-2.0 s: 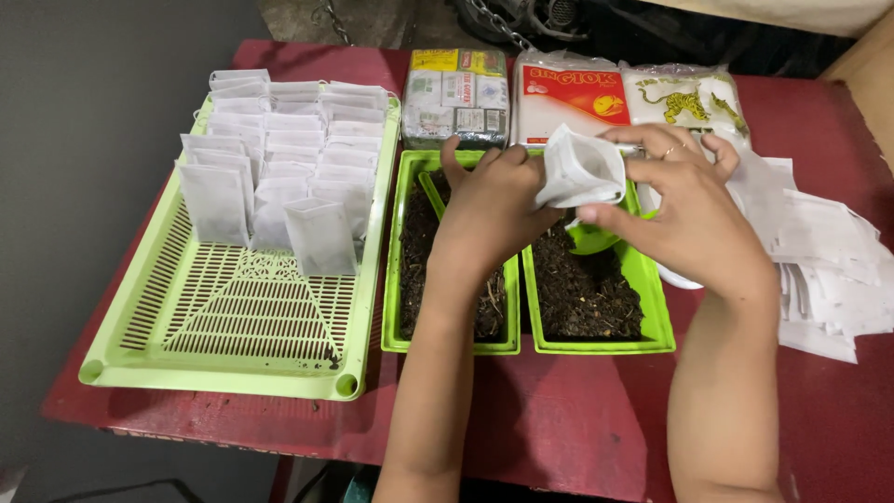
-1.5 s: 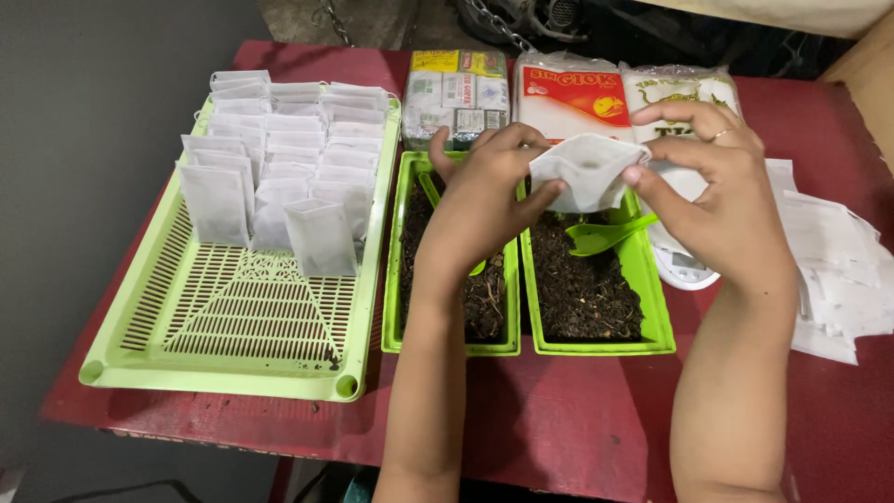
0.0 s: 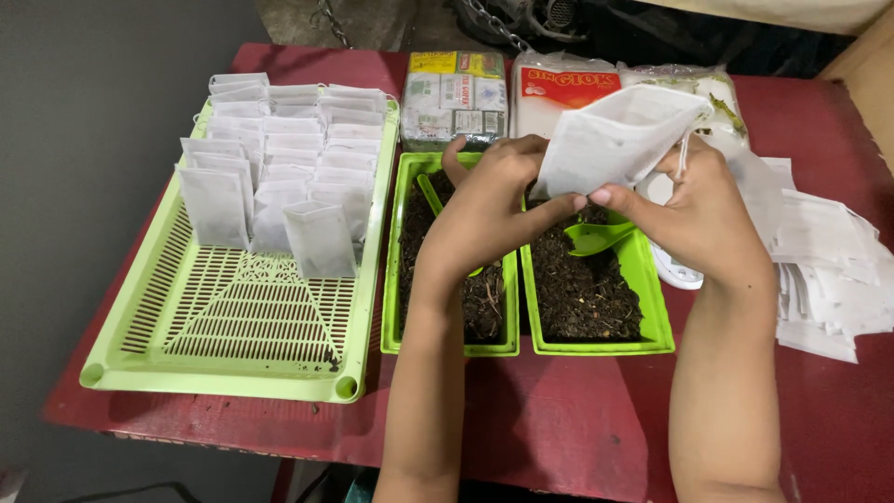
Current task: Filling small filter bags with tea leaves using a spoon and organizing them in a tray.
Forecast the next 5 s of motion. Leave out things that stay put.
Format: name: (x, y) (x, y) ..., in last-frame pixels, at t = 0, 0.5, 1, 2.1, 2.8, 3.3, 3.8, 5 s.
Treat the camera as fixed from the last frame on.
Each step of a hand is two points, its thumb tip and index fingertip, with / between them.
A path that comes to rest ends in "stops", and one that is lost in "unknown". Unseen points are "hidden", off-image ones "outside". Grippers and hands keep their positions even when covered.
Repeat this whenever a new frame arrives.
white drawstring filter bag: (612, 142) (599, 133) (604, 157) (590, 200) (605, 175) (583, 173) (594, 167) (755, 148)
left hand: (584, 199)/(561, 201) (584, 212)/(571, 193) (598, 209)/(580, 194) (593, 173)/(588, 179) (589, 189)/(578, 184) (567, 157)/(562, 156) (566, 163)/(555, 157) (725, 133)/(726, 146)
right hand: (596, 191)/(603, 162) (588, 208)/(584, 189) (600, 184)/(602, 183) (608, 174)/(602, 169) (607, 184)/(603, 145) (611, 185)/(610, 195) (625, 170)/(645, 164) (788, 156)/(795, 155)

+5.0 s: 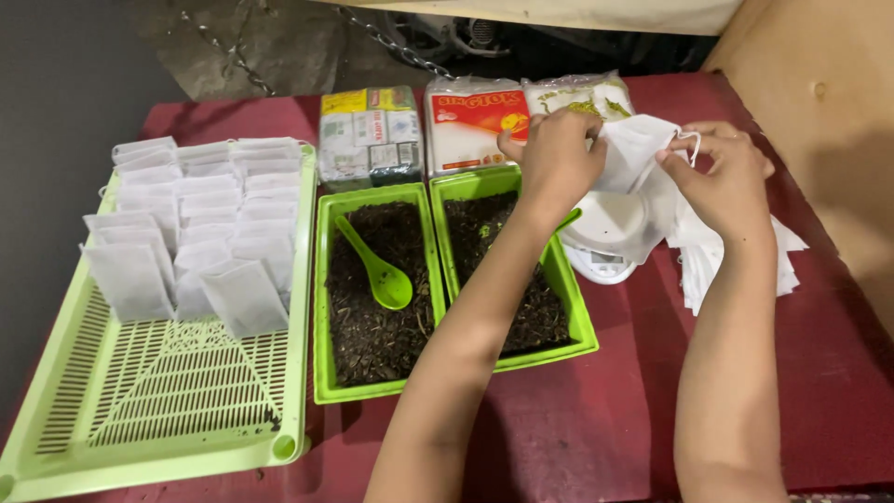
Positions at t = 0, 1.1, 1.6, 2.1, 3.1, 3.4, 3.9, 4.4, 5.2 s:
white drawstring filter bag: (631, 151) (606, 158) (606, 158) (610, 158) (622, 152) (585, 139) (402, 143) (194, 245) (241, 314)
left hand: (598, 144)/(600, 155) (553, 140)/(545, 118) (581, 134)/(565, 131) (598, 131)/(571, 134) (587, 146)/(581, 148) (546, 128)/(540, 125) (355, 131)/(354, 126) (143, 235)/(144, 230) (202, 305)/(193, 286)
right hand: (659, 156)/(665, 153) (680, 159)/(672, 157) (656, 154)/(650, 149) (649, 154)/(642, 143) (658, 146)/(664, 141) (621, 135)/(628, 130) (437, 140)/(445, 138) (239, 238)/(250, 232) (266, 299)/(268, 282)

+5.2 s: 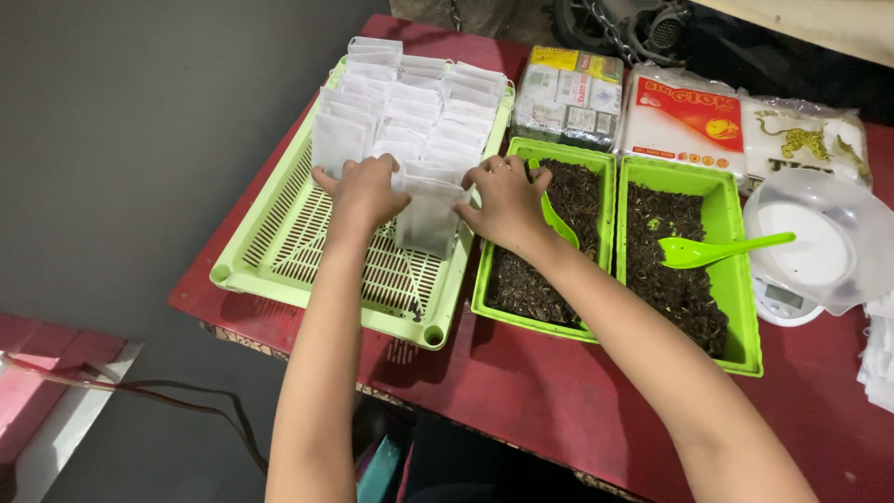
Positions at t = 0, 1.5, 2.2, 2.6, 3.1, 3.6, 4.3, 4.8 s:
white drawstring filter bag: hidden hidden hidden outside outside outside (727, 161) (712, 190)
left hand: (403, 193)/(396, 175) (778, 181)/(764, 185) outside outside outside outside (706, 164)/(715, 165) (674, 194)/(684, 192)
right hand: (463, 206)/(467, 193) (791, 186)/(782, 178) outside outside outside outside (764, 177)/(768, 144) (744, 180)/(747, 172)

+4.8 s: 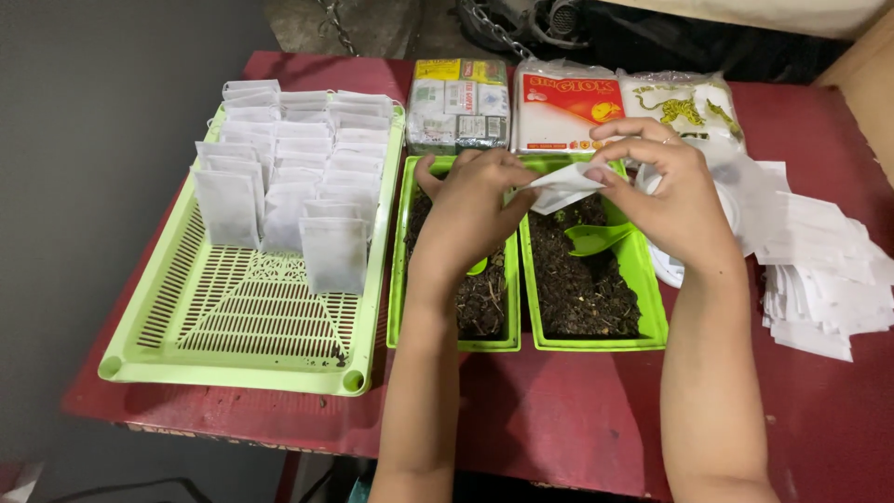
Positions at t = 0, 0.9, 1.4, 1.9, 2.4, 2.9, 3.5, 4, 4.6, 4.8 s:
white drawstring filter bag: (566, 187) (542, 197) (570, 198) (572, 209) (550, 199) (541, 194) (546, 198) (553, 216) (569, 197) (567, 189)
left hand: (535, 196)/(545, 192) (541, 189)/(535, 181) (546, 188)/(544, 155) (560, 197)/(560, 185) (542, 183)/(541, 177) (512, 185)/(515, 179) (563, 200)/(539, 164) (562, 214)/(545, 193) (533, 240)/(524, 215) (548, 260)/(520, 146)
right hand: (588, 173)/(589, 165) (570, 180)/(560, 137) (563, 182)/(579, 182) (555, 185)/(571, 190) (559, 186)/(550, 159) (575, 171)/(571, 165) (573, 174)/(569, 166) (561, 188)/(562, 172) (611, 154)/(614, 141) (611, 155)/(616, 142)

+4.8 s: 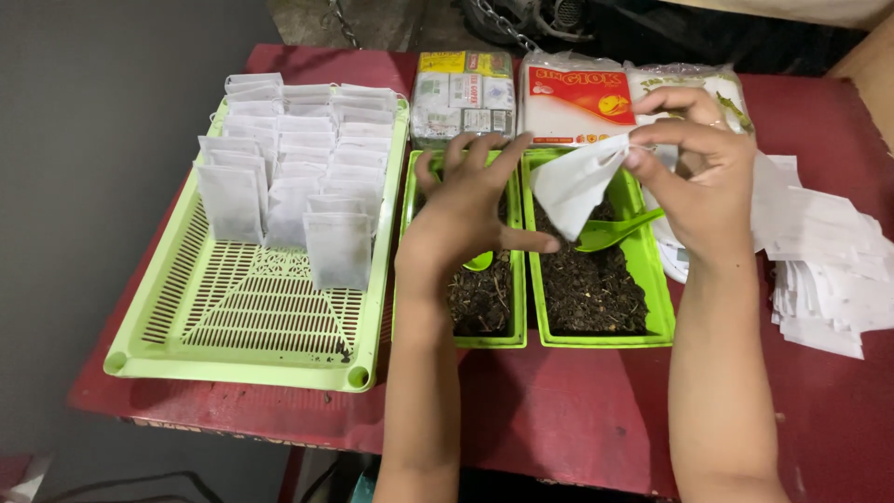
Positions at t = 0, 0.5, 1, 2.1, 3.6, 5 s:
white drawstring filter bag: (577, 184) (554, 185) (544, 187) (548, 189) (518, 201) (530, 178)
green plastic spoon: (615, 231) (615, 231) (613, 229) (615, 176) (627, 182) (619, 126)
left hand: (556, 256)/(529, 141) (522, 203)/(521, 193) (497, 199)/(508, 197) (509, 202)/(513, 205) (475, 227)/(477, 220) (529, 204)/(503, 201)
right hand: (623, 149)/(628, 136) (633, 183)/(626, 150) (652, 208)/(662, 213) (626, 173)/(625, 180) (678, 143)/(672, 155) (696, 133)/(677, 117)

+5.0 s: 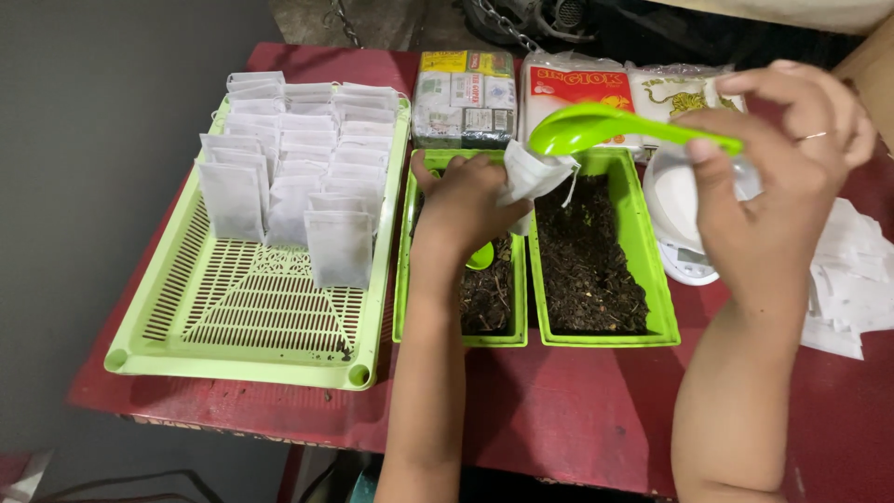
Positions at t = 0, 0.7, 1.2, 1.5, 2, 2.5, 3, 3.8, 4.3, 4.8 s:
white drawstring filter bag: (531, 177) (536, 171) (569, 168) (579, 162) (574, 168) (590, 165) (592, 164) (605, 188) (592, 196) (562, 190)
green plastic spoon: (622, 124) (612, 225) (603, 231) stops
left hand: (530, 204)/(504, 200) (527, 203)/(503, 191) (561, 203)/(542, 180) (550, 216)/(548, 179) (563, 196)/(565, 191) (571, 215)/(574, 182) (592, 228)/(592, 170) (589, 210)/(562, 162) (565, 177)/(561, 169) (542, 170)/(547, 160)
right hand: (698, 132)/(678, 116) (664, 196)/(659, 216) (580, 191)/(576, 170) (614, 150)/(627, 161) (606, 164)/(601, 162) (619, 148)/(611, 141) (597, 172)/(595, 167) (594, 178)/(622, 176) (578, 191)/(603, 180) (599, 182)/(583, 146)

